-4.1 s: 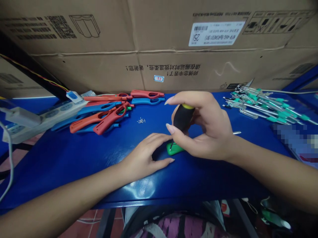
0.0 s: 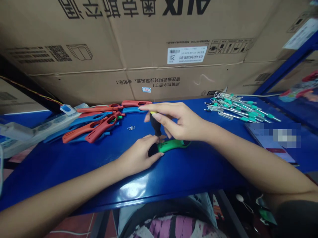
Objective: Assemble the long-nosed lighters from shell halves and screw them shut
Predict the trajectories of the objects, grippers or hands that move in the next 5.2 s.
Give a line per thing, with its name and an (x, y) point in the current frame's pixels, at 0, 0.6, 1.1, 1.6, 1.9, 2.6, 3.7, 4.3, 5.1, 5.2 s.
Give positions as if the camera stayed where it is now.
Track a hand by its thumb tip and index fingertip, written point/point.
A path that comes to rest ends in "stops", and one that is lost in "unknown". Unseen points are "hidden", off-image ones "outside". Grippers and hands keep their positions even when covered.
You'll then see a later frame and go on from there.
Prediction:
black and yellow screwdriver: (156, 125) (155, 123) (158, 121) (151, 121) (149, 121) (154, 122) (157, 132) (144, 126) (197, 108) (205, 101)
green long-nosed lighter: (175, 144) (174, 141) (176, 141) (176, 140) (176, 140) (176, 141) (165, 147) (172, 142) (177, 138) (175, 138)
left hand: (162, 153)/(164, 145) (166, 150)/(167, 142) (166, 150)/(168, 142) (167, 150)/(169, 141) (167, 150)/(169, 141) (167, 150)/(167, 142) (167, 150)/(167, 143) (167, 150)/(167, 143) (162, 148)/(167, 138) (158, 147)/(164, 136)
right hand: (154, 119)/(142, 112) (158, 123)/(145, 116) (153, 126)/(150, 115) (160, 118)/(148, 111) (158, 119)/(147, 113) (156, 127)/(148, 117) (157, 142)/(150, 126) (157, 122)/(146, 121) (201, 101)/(194, 93) (207, 95)/(202, 90)

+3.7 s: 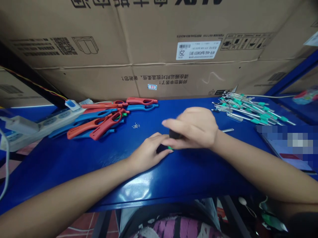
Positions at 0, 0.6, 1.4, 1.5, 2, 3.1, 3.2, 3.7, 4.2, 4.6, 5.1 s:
black and yellow screwdriver: (175, 134) (162, 127) (227, 107) (229, 100) (227, 104) (224, 123) (224, 123) (230, 120) stops
green long-nosed lighter: (171, 147) (178, 142) (184, 138) (182, 138) (173, 127) (172, 100) (171, 100) (168, 100) stops
red lighter shell half: (142, 100) (142, 100) (142, 100) (142, 100) (142, 100) (142, 100) (142, 100) (142, 100) (148, 96) (149, 99) (145, 99)
left hand: (173, 150)/(174, 143) (173, 151)/(173, 143) (168, 148)/(173, 137) (164, 147)/(170, 135) (158, 129)/(159, 129) (163, 105)/(163, 99) (162, 104)/(161, 98) (158, 104)/(158, 100) (143, 103)/(144, 97) (151, 109)/(150, 98) (146, 107)/(146, 99)
right hand: (167, 142)/(160, 125) (167, 121)/(155, 120) (217, 100)/(210, 91) (222, 94)/(217, 88) (225, 108)/(219, 105) (213, 115)/(216, 117) (213, 115)/(216, 117) (220, 112)/(223, 117) (217, 117)/(221, 121) (215, 114)/(221, 119) (217, 111)/(224, 116)

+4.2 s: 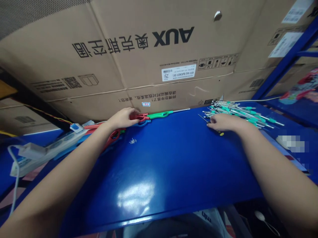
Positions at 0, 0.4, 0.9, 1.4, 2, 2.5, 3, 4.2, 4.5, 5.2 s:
red lighter shell half: (138, 116) (140, 118) (137, 119) (137, 119) (140, 113) (166, 156) (159, 153) (160, 147) (161, 147) (156, 148)
red lighter shell half: hidden hidden hidden hidden hidden (167, 157) (161, 156) (166, 163) (167, 162) (161, 161)
metal nozzle tube with wires and green tip: hidden hidden hidden hidden hidden hidden hidden hidden (227, 113) (222, 103)
left hand: (139, 120)/(140, 114) (147, 124)/(146, 114) (142, 123)/(142, 116) (138, 123)/(141, 118) (141, 114)/(145, 111) (168, 158)/(168, 155) (154, 160)/(159, 147) (159, 171)/(161, 155) (157, 168)/(160, 160) (150, 167)/(153, 162)
right hand: (208, 126)/(214, 128) (207, 123)/(213, 126) (208, 120)/(215, 124) (194, 119)/(194, 119) (183, 130)/(181, 128) (173, 159)/(176, 160) (176, 158)/(178, 158) (212, 113)/(209, 109) (227, 117)/(226, 115) (223, 106)/(223, 104)

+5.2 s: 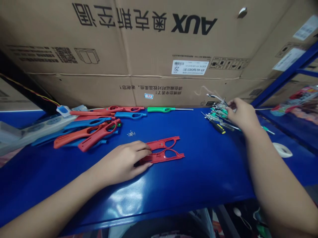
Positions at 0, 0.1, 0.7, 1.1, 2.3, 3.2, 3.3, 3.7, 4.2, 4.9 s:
metal nozzle tube with wires and green tip: (226, 106) (219, 103) (174, 138) (174, 145) (181, 155) (179, 156) (179, 156) (177, 156) (176, 155) (173, 155)
left hand: (150, 163)/(153, 158) (146, 163)/(150, 158) (148, 147)/(145, 136) (150, 151)/(149, 140) (151, 158)/(159, 154) (151, 156)/(156, 155) (151, 156)/(156, 154) (152, 155)/(156, 152) stops
right hand: (227, 109)/(226, 107) (220, 108)/(220, 105) (176, 141)/(175, 140) (178, 148)/(173, 145) (181, 158)/(182, 159) (180, 158)/(183, 159) (180, 157)/(183, 159) (181, 157)/(186, 161) (186, 157)/(184, 162) (166, 160)/(165, 158)

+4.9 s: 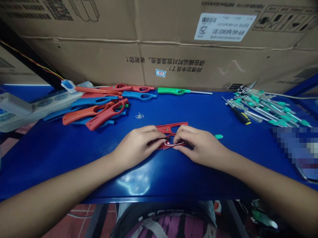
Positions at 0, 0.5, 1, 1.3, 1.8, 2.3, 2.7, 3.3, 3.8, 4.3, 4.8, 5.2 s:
red lighter shell half: (167, 143) (167, 144) (167, 142) (167, 142) (169, 142) (171, 142) (170, 145) (175, 145) (173, 144) stops
metal nozzle tube with wires and green tip: (185, 143) (184, 143) (180, 143) (178, 143) (178, 144) (179, 144) (182, 146) stops
left hand: (164, 141)/(168, 139) (164, 142)/(168, 141) (162, 140)/(167, 138) (163, 141)/(166, 139) (164, 152)/(167, 141) (158, 152)/(171, 141) (163, 150)/(173, 139) (161, 156)/(176, 146) (161, 154)/(172, 145) (159, 153)/(176, 147) stops
right hand: (176, 147)/(175, 145) (173, 149)/(177, 146) (180, 142)/(180, 143) (179, 144)/(181, 147) (178, 144)/(181, 146) (181, 144)/(178, 145) (181, 142)/(178, 142) (182, 144)/(178, 145) (186, 149)/(183, 150) (182, 148)/(185, 149) (182, 144)/(182, 146) (183, 145)/(181, 148)

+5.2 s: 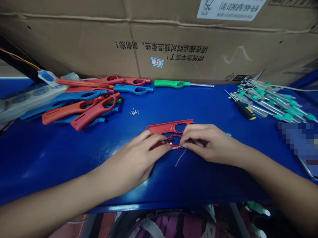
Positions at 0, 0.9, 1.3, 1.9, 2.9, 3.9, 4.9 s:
metal nozzle tube with wires and green tip: (182, 145) (183, 146) (204, 140) (204, 140) (204, 140) (204, 140) hidden
small green plastic trigger: hidden hidden hidden hidden (248, 93) (210, 112) (176, 144)
left hand: (157, 154)/(174, 149) (156, 154)/(173, 148) (155, 154)/(173, 148) (158, 153)/(173, 146) (160, 154)/(174, 148) (158, 152)/(173, 147) (164, 152)/(172, 145)
right hand: (183, 145)/(181, 148) (185, 155)/(188, 155) (219, 104)/(213, 93) (268, 95)/(264, 93) (245, 96)/(246, 95) (212, 112)/(207, 105) (186, 147)/(186, 148)

